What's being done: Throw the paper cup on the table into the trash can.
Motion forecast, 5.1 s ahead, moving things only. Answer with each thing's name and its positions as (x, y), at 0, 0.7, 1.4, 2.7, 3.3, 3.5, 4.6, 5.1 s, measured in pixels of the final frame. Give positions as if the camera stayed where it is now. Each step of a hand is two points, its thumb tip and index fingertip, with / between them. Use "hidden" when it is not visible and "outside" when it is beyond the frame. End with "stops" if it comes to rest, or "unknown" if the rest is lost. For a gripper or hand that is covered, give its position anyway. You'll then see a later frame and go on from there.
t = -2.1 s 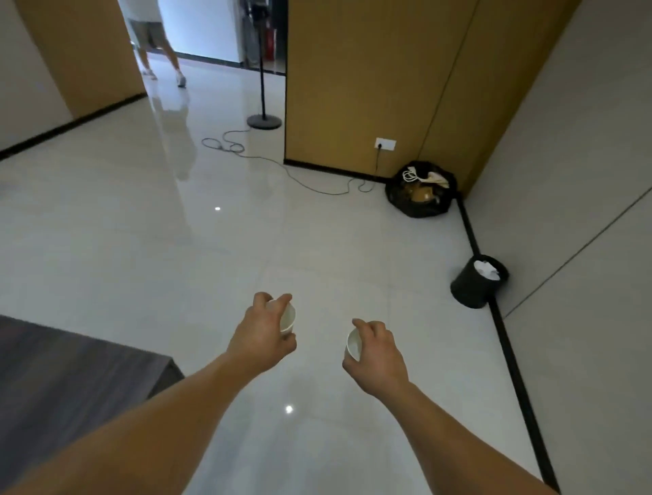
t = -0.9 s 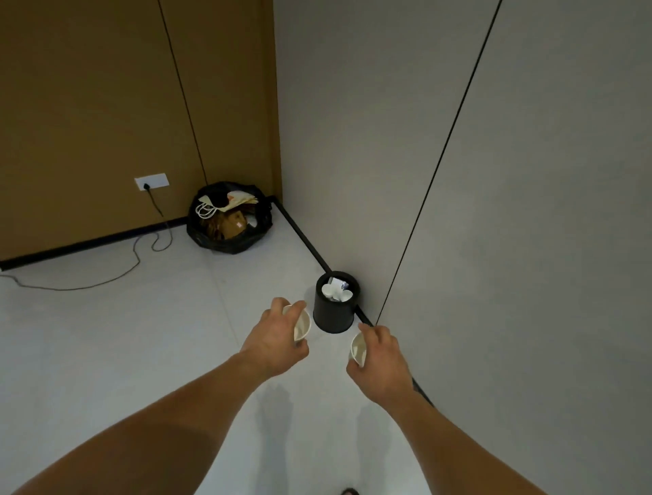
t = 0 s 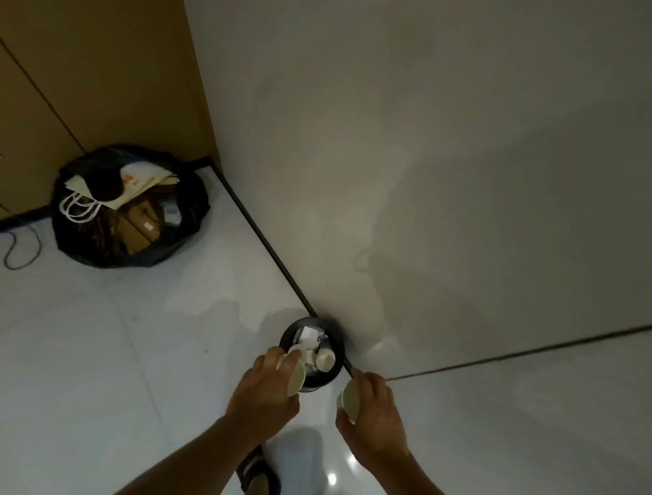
white paper cup: (293, 374) (306, 354) (303, 356) hidden hidden hidden hidden hidden
white paper cup: (349, 400) (322, 357) (322, 351) hidden hidden hidden hidden hidden
left hand: (303, 393)/(301, 347) (307, 369)/(306, 345) (309, 366)/(303, 340) (138, 416)/(77, 401) unknown
right hand: (336, 411)/(352, 367) (317, 366)/(322, 342) (315, 359)/(321, 333) (210, 377)/(207, 318) outside unknown

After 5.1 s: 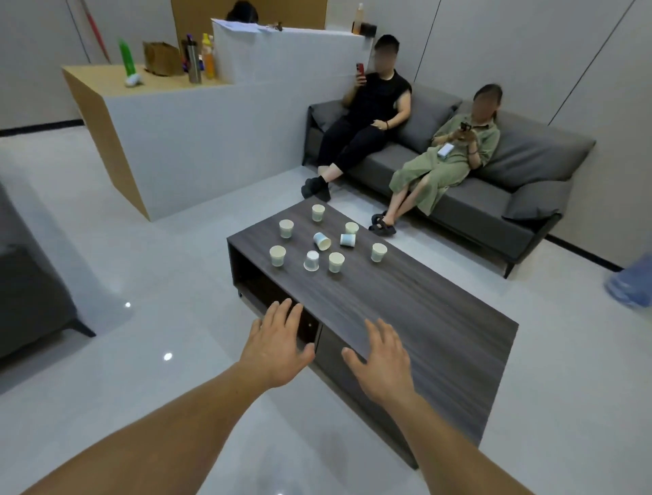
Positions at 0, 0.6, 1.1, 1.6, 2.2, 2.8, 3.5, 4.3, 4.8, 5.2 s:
blue and white paper cup: (336, 262) (336, 262) (336, 262) (335, 262) (351, 242) (347, 228) (378, 218) outside hidden hidden
blue and white paper cup: (378, 252) (378, 252) (378, 252) (378, 252) (379, 250) (365, 262) (395, 265) outside hidden hidden
left hand: (312, 340)/(296, 300) (317, 247)/(310, 222) (327, 240)/(326, 222) (326, 256)/(331, 242) (351, 247)/(354, 237) (347, 232)/(348, 220) (371, 225)/(388, 210) outside unknown
right hand: (346, 346)/(370, 317) (337, 253)/(353, 240) (334, 250)/(346, 238) (333, 266)/(338, 254) (372, 237)/(384, 238) (362, 251)/(369, 245) (384, 249)/(407, 244) outside unknown

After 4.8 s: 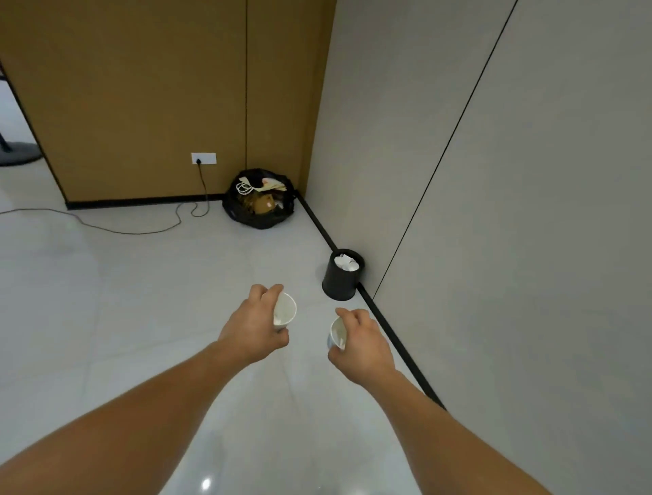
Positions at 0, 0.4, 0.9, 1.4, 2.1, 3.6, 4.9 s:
blue and white paper cup: (283, 310) (316, 251) (350, 194) (357, 184) (349, 238) (341, 242) hidden
blue and white paper cup: (337, 334) (350, 279) (369, 215) (374, 203) (359, 248) (351, 247) hidden
left hand: (288, 329)/(279, 284) (319, 269)/(316, 237) (351, 209)/(348, 187) (355, 193)/(357, 180) (351, 243)/(348, 234) (342, 241)/(335, 233) (301, 214)/(279, 219)
right hand: (333, 345)/(339, 307) (345, 283)/(353, 260) (366, 217)/(371, 202) (372, 203)/(378, 194) (356, 248)/(359, 241) (347, 248)/(351, 238) (301, 205)/(278, 190)

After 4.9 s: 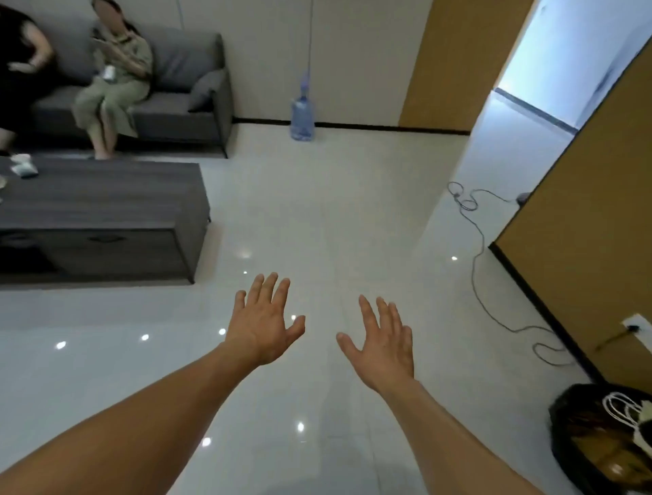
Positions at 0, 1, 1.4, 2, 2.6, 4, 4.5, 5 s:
left hand: (302, 312)/(284, 275) outside outside outside outside outside outside outside
right hand: (342, 329)/(367, 293) outside outside outside outside outside outside outside

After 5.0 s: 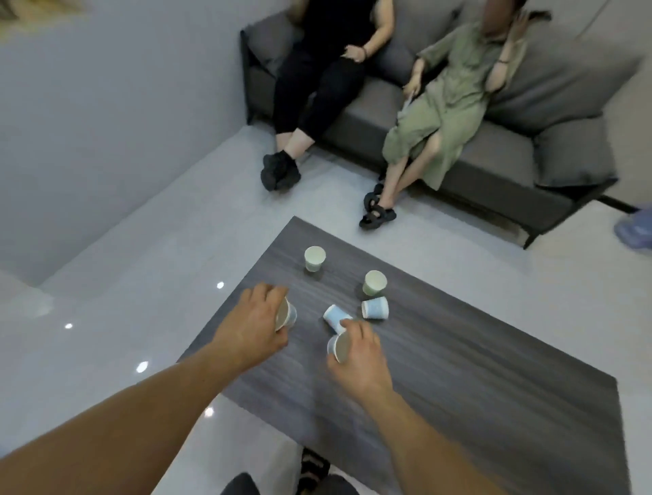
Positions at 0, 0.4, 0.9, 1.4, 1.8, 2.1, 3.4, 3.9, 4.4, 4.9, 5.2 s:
blue and white paper cup: (285, 313) (416, 351) outside hidden hidden hidden hidden hidden hidden hidden hidden
white paper cup: (338, 347) (482, 468) outside hidden hidden hidden hidden hidden hidden hidden hidden
left hand: (289, 327)/(285, 284) (427, 388)/(449, 327) outside unknown
right hand: (330, 350)/(340, 320) (468, 463)/(511, 430) outside unknown

